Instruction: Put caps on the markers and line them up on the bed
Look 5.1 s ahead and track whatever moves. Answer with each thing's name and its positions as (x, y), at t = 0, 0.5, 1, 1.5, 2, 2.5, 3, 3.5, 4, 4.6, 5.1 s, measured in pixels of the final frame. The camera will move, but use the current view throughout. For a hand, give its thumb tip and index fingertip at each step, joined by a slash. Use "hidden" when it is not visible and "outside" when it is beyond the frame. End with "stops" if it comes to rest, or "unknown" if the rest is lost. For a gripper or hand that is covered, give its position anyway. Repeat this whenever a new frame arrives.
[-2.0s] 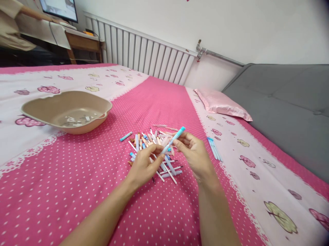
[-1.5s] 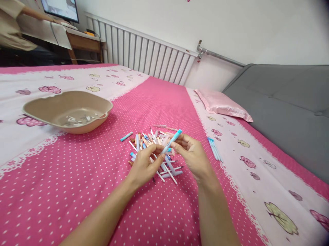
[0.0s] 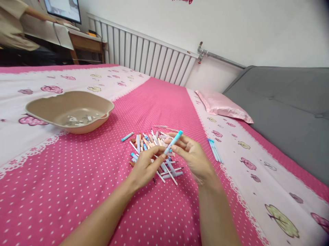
light blue marker: (172, 143) (172, 144) (171, 144) (170, 143) (171, 145) (169, 144) (170, 144) (171, 143) (170, 145) (166, 144) (159, 140)
left hand: (166, 155)/(172, 152) (167, 157)/(170, 155) (168, 156)/(170, 154) (165, 156)/(169, 154) (168, 158)/(169, 154) (165, 154)/(170, 155) (168, 157)/(169, 154) (171, 157)/(173, 155) (171, 158)/(175, 156) (172, 159)/(167, 156) (167, 151)/(161, 149)
right hand: (171, 145)/(169, 135) (169, 147)/(169, 137) (166, 147)/(168, 135) (169, 148)/(167, 136) (165, 147)/(168, 137) (169, 147)/(166, 134) (168, 148)/(168, 137) (168, 146)/(165, 135) (168, 149)/(162, 138) (163, 148)/(160, 140) (166, 146)/(165, 134)

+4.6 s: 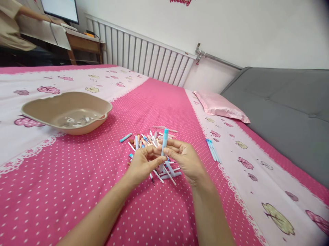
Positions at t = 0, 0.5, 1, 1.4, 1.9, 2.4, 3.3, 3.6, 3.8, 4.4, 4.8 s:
light blue marker: (164, 145) (158, 141) (152, 141) (154, 142) (160, 144) (163, 146) (157, 139) (151, 135) (143, 134) (144, 131) (174, 128)
small blue end cap: hidden hidden (167, 151) (169, 152) (175, 137) (177, 136) (161, 123) (149, 118) (138, 116) (134, 114) (168, 113)
left hand: (170, 160)/(166, 156) (165, 151)/(160, 150) (157, 149)/(153, 149) (159, 151)/(155, 150) (162, 152)/(160, 151) (162, 153)/(160, 152) (160, 150)/(158, 149) (156, 146)/(153, 145) (152, 142)/(147, 143) (154, 142)/(146, 140) (155, 144)/(149, 144)
right hand: (161, 149)/(158, 141) (164, 147)/(163, 135) (172, 151)/(165, 148) (171, 154)/(167, 151) (175, 139)/(174, 136) (183, 135)/(177, 129) (172, 142)/(173, 132) (154, 160)/(155, 156) (150, 162)/(152, 158) (154, 151)/(154, 152) (178, 142)/(179, 144)

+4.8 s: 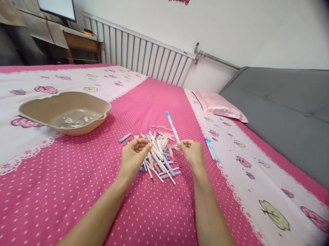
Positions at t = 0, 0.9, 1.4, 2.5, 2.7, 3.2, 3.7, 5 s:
light blue marker: (173, 128) (203, 134) (211, 145) (211, 146) (210, 146) (210, 146) (211, 146) (211, 149)
small blue end cap: (167, 113) (198, 123) (206, 134) hidden hidden hidden hidden hidden
left hand: (155, 144)/(149, 144) (152, 142)/(147, 141) (153, 143)/(147, 141) (152, 143)/(147, 141) (152, 143)/(147, 141) (152, 143)/(147, 141) (152, 143)/(147, 141) (147, 141)/(144, 142)
right hand: (178, 142)/(178, 143) (207, 146)/(205, 147) (213, 154)/(212, 157) (212, 155)/(212, 157) (212, 155)/(212, 157) (213, 155)/(212, 157) (212, 155)/(212, 157) (198, 158)/(203, 170)

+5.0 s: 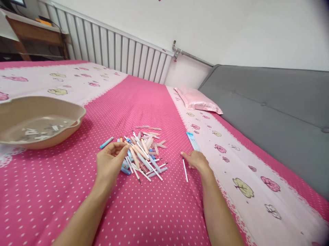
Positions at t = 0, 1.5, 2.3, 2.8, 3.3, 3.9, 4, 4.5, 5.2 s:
thin white pen refill: (185, 169) (163, 141) (169, 136) (167, 137) (168, 132) (165, 134) (164, 133) (160, 136) hidden
pale lavender marker grip section: hidden hidden (122, 147) (126, 142) (141, 149) (144, 149) (143, 149) (145, 150) (142, 146)
left hand: (129, 145)/(127, 146) (127, 150)/(123, 157) (123, 152)/(122, 151) (124, 147)/(128, 145) (138, 153)/(143, 147) (140, 154)/(145, 149) (140, 154)/(145, 149) (142, 156)/(147, 150) (140, 153)/(144, 148)
right hand: (182, 154)/(188, 163) (167, 142)/(164, 136) (166, 133)/(160, 139) (164, 135)/(169, 130) (166, 133)/(181, 118) (162, 135)/(178, 120) (161, 136)/(178, 120) (157, 136)/(170, 121) (149, 140)/(144, 134)

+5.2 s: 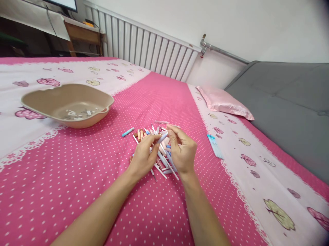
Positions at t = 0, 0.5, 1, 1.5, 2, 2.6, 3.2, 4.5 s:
light blue marker barrel: (128, 132) (128, 131) (130, 129) (161, 132) (172, 129) (174, 134) (172, 137) (172, 130)
pale lavender marker grip section: (162, 138) (127, 128) (134, 126) (148, 139) (147, 135) (151, 137) (154, 139) (162, 142)
left hand: (159, 145)/(164, 140) (126, 133)/(123, 132) (130, 132)/(130, 135) (159, 140)/(159, 142) (149, 137)/(151, 141) (151, 141)/(155, 138) (153, 142)/(157, 139) (165, 146)/(168, 142)
right hand: (171, 132)/(167, 125) (172, 132)/(172, 123) (168, 134)/(168, 126) (159, 137)/(155, 133) (175, 133)/(170, 128) (177, 135)/(177, 133) (174, 138)/(173, 135) (166, 135)/(163, 136)

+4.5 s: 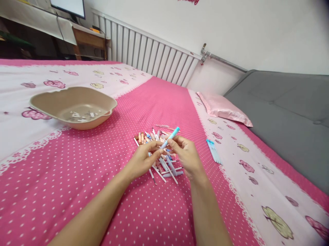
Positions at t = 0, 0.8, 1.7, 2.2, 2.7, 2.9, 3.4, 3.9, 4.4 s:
left hand: (166, 150)/(169, 146) (167, 152)/(169, 152) stops

